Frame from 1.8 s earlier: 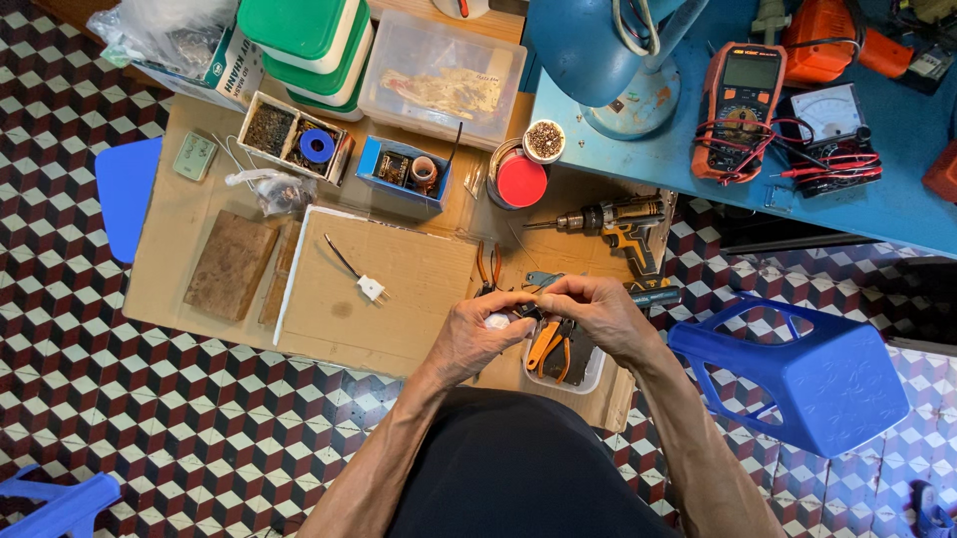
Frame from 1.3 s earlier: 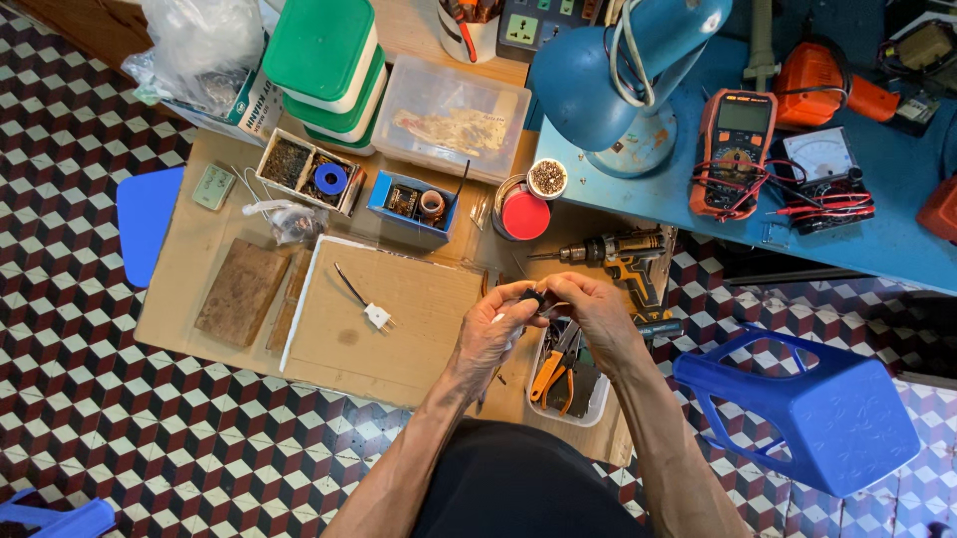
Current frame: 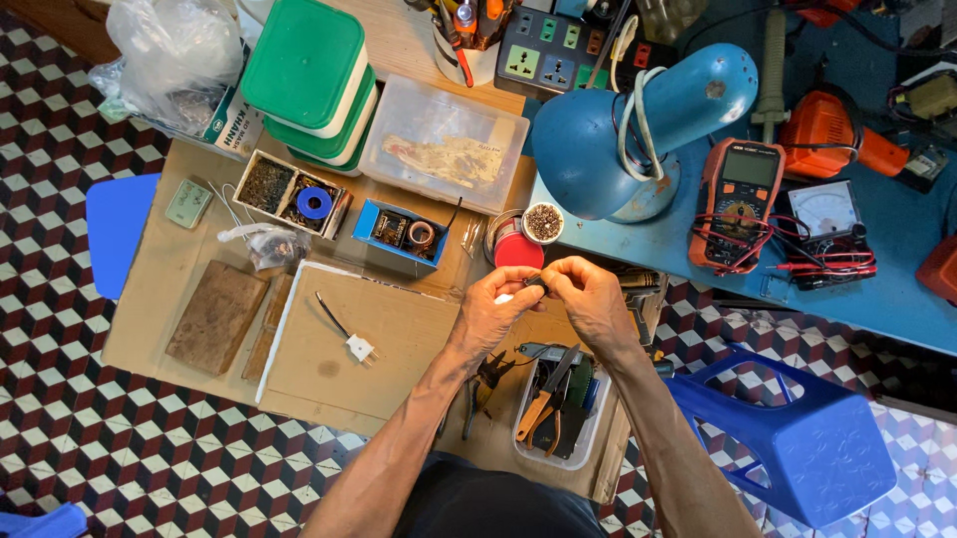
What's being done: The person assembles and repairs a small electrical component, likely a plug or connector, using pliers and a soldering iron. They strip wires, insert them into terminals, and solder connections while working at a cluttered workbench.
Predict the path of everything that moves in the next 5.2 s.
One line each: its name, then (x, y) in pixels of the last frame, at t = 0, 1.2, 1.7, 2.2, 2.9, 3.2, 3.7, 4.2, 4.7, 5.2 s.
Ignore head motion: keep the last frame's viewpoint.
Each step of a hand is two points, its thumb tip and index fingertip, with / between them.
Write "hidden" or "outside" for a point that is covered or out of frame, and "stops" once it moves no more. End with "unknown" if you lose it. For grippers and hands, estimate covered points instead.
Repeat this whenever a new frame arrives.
small black socket connector: (535, 282) (531, 278) (533, 284) (532, 283) (533, 287) (528, 287) (529, 290) (492, 325) (481, 335) (491, 327)
crumpled white tissue: (504, 300) (504, 303) (504, 306) (502, 306) (499, 309) (494, 311) (496, 320) (470, 360) (464, 373) (478, 364)
orange-handled needle-nose pliers: (549, 414) (549, 414) (549, 414) (549, 414) (549, 414) (549, 414) (549, 414) (549, 414) (556, 405) (589, 414)
left hand: (538, 289)/(539, 272) (536, 291)/(524, 271) (536, 298)/(529, 265) (536, 297)/(522, 273) (537, 303)/(524, 278) (531, 302)/(528, 288) (528, 308)/(529, 297) (481, 322)/(496, 318) (450, 328)/(483, 319) (477, 325)/(500, 308)
right hand: (549, 273)/(546, 278) (546, 286)/(546, 280) (555, 288)/(546, 287) (550, 294)/(538, 291) (549, 296)/(538, 292) (547, 292)/(538, 292) (547, 299)/(543, 292) (590, 335)/(588, 329) (548, 400)/(565, 397) (598, 403)/(601, 393)

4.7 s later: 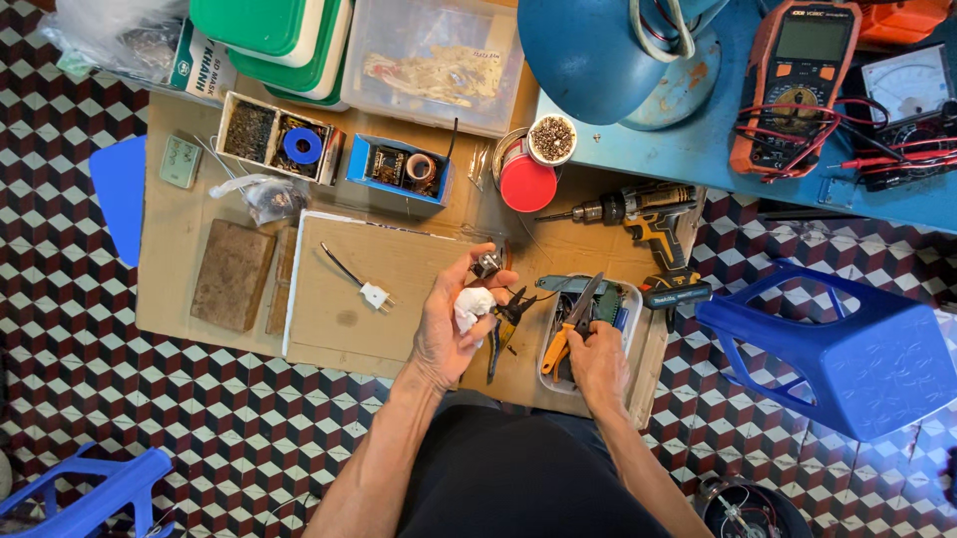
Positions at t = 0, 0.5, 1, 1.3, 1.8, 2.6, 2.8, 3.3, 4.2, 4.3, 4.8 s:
small black socket connector: (487, 265) (498, 255) (510, 240) (511, 238) (510, 236) (521, 237) (519, 235) (537, 243) (557, 254) (559, 255) (565, 257)
crumpled white tissue: (473, 306) (487, 296) (498, 286) (498, 286) (498, 285) (510, 283) (506, 280) (518, 286) (539, 303) (541, 304) (548, 307)
orange-handled needle-nose pliers: (580, 332) (613, 340) (561, 293) (559, 291) (557, 290) (566, 283) (578, 281) (572, 308) (593, 322) (594, 323) (603, 323)
left hand: (453, 260)/(489, 247) (482, 254)/(507, 233) (498, 241)/(514, 222) (500, 241)/(514, 223) (501, 241)/(517, 222) (512, 239)/(524, 227) (504, 233)/(531, 217) (516, 239)/(554, 224) (543, 257)/(568, 233) (546, 258)/(569, 235) (558, 262)/(575, 239)
right hand: (572, 327)/(591, 323) (625, 327)/(628, 316) (555, 311)/(552, 299) (556, 311)/(556, 287) (553, 311)/(553, 281) (597, 313)/(585, 257) (581, 311)/(580, 281) (573, 324)/(553, 321) (586, 333)/(562, 344) (588, 335)/(568, 351) (595, 338)/(590, 366)

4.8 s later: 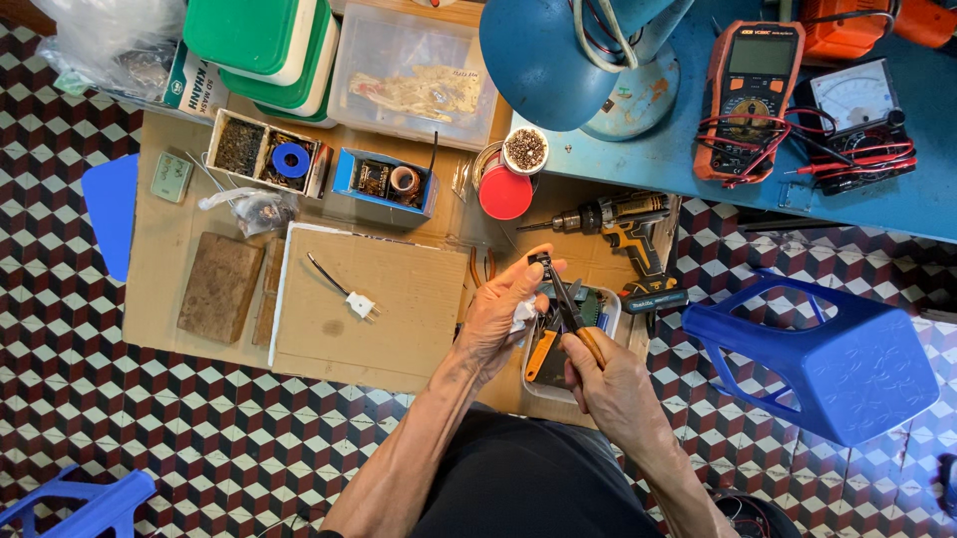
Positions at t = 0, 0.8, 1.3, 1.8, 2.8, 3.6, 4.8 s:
small black socket connector: (540, 265) (524, 264) (525, 261) (525, 261) (505, 263) (509, 213) (495, 202)
crumpled white tissue: (525, 312) (505, 307) (505, 307) (510, 307) (495, 306) (484, 249) (478, 239)
orange-handled needle-nose pliers: (576, 326) (569, 328) (555, 325) (555, 323) (571, 328) (549, 347) (549, 347)
left hand: (533, 268)/(550, 248) (506, 264)/(532, 246) (503, 263)/(528, 246) (513, 263)/(533, 247) (507, 269)/(509, 252) (495, 204)/(502, 201) (476, 190)/(506, 196)
right hand: (570, 341)/(567, 370) (571, 344)/(551, 342) (554, 336)/(533, 343) (555, 329)/(540, 357) (571, 331)/(578, 322) (519, 195)/(513, 206) (516, 199)/(507, 196)

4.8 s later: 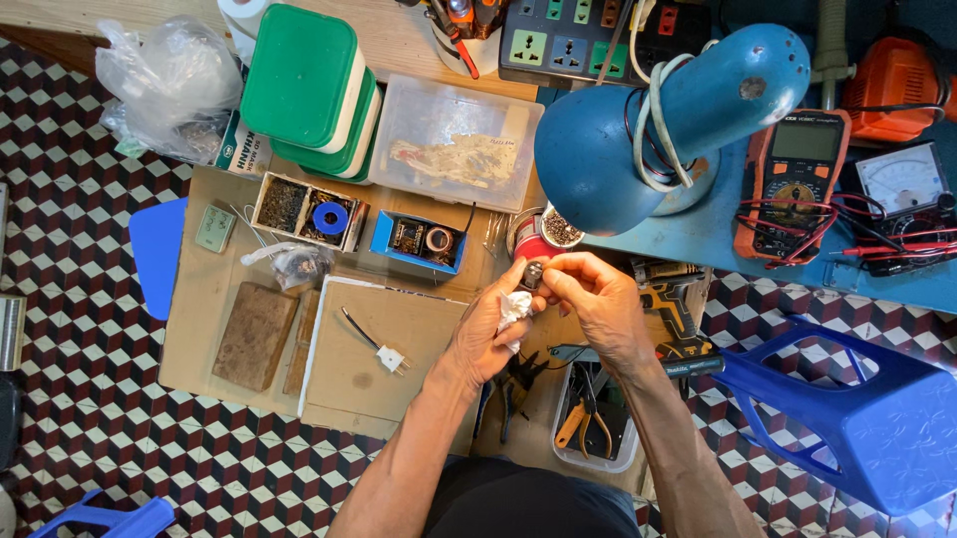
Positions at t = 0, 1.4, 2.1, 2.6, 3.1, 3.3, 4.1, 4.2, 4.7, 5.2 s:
small black socket connector: (532, 273) (476, 337) (421, 412) (424, 378) (406, 339) (420, 333) (503, 242) stops
crumpled white tissue: (514, 309) (479, 370) (528, 431) (547, 450) (476, 423) (473, 434) (535, 341) (540, 329) (548, 309) (541, 310)
left hand: (513, 261)/(543, 267) (456, 328)/(488, 325) (396, 413)/(416, 388) (411, 372)/(425, 374) (393, 328)/(411, 333) (409, 323)/(423, 328) (493, 231)/(511, 237) stops
right hand: (554, 273)/(544, 267) (482, 387)/(484, 370) (531, 421)/(523, 417) (560, 453)/(552, 432) (475, 419)/(481, 406) (477, 427)/(475, 407) (549, 315)/(542, 301) (548, 299)/(545, 291) (537, 290)/(541, 281) (528, 294)/(532, 283)

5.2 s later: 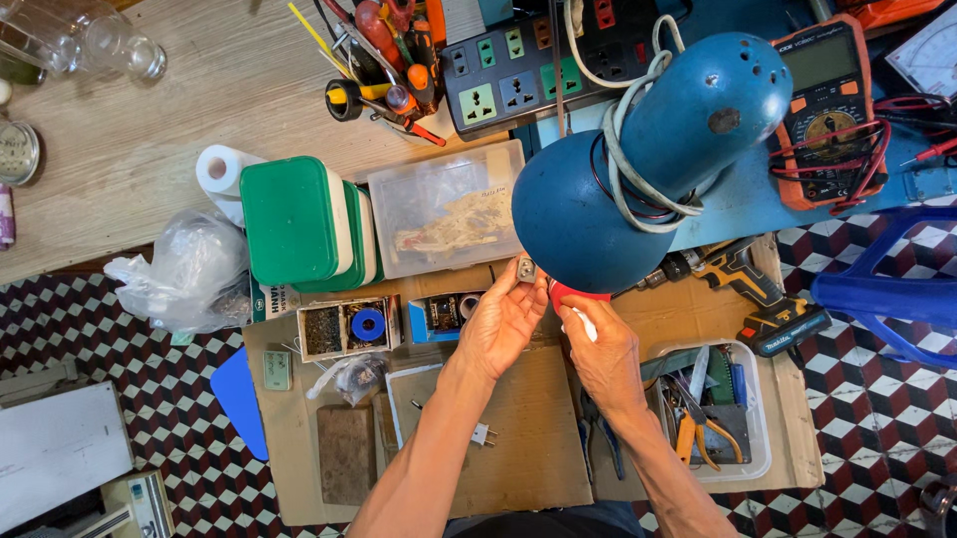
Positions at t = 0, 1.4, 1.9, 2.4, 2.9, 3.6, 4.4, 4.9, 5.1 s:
small black socket connector: (526, 269) (508, 278) (504, 281) (504, 283) (505, 284) (509, 286) stops
crumpled white tissue: (586, 324) (531, 300) (527, 303) (527, 306) (526, 306) (526, 312) (524, 316) stops
left hand: (512, 263)/(529, 257) (487, 271)/(503, 262) (483, 281)/(499, 268) (483, 282)/(497, 270) (485, 279)/(501, 267) (488, 279)/(504, 269) (490, 278)/(508, 268) (490, 277)/(508, 267) (486, 281)/(500, 272)
right hand: (566, 313)/(566, 299) (514, 290)/(526, 263) (511, 295)/(521, 266) (511, 297)/(523, 268) (511, 297)/(524, 269) (510, 305)/(528, 270) (509, 308)/(532, 270) (509, 308)/(532, 270) (509, 317)/(531, 281)

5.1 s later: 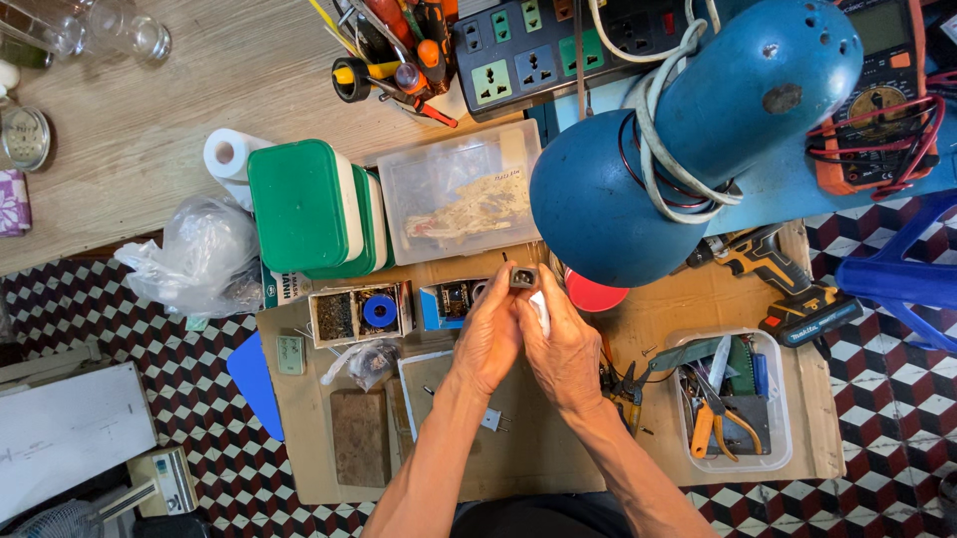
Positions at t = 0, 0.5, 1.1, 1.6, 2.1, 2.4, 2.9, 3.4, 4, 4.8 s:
small black socket connector: (523, 278) (452, 393) (507, 400) (601, 430) (626, 360) (654, 398) (630, 424) (620, 401) (555, 404) (549, 452)
crumpled white tissue: (540, 311) (561, 379) (533, 398) (695, 433) outside outside outside outside stops
left hand: (501, 267)/(515, 258) (438, 369)/(451, 352) (532, 384)/(536, 383) (600, 414)/(622, 383) (636, 359)/(627, 327) (645, 385)/(634, 359) (626, 447)/(615, 414) (620, 414)/(618, 388) (564, 413)/(555, 392) (556, 456)/(551, 437)
right hand: (525, 305)/(548, 267) (558, 348)/(541, 338) (531, 412)/(520, 380) (701, 442)/(685, 432) outside outside outside (736, 363)/(725, 344) (775, 372)/(768, 358) (650, 347)/(649, 337)

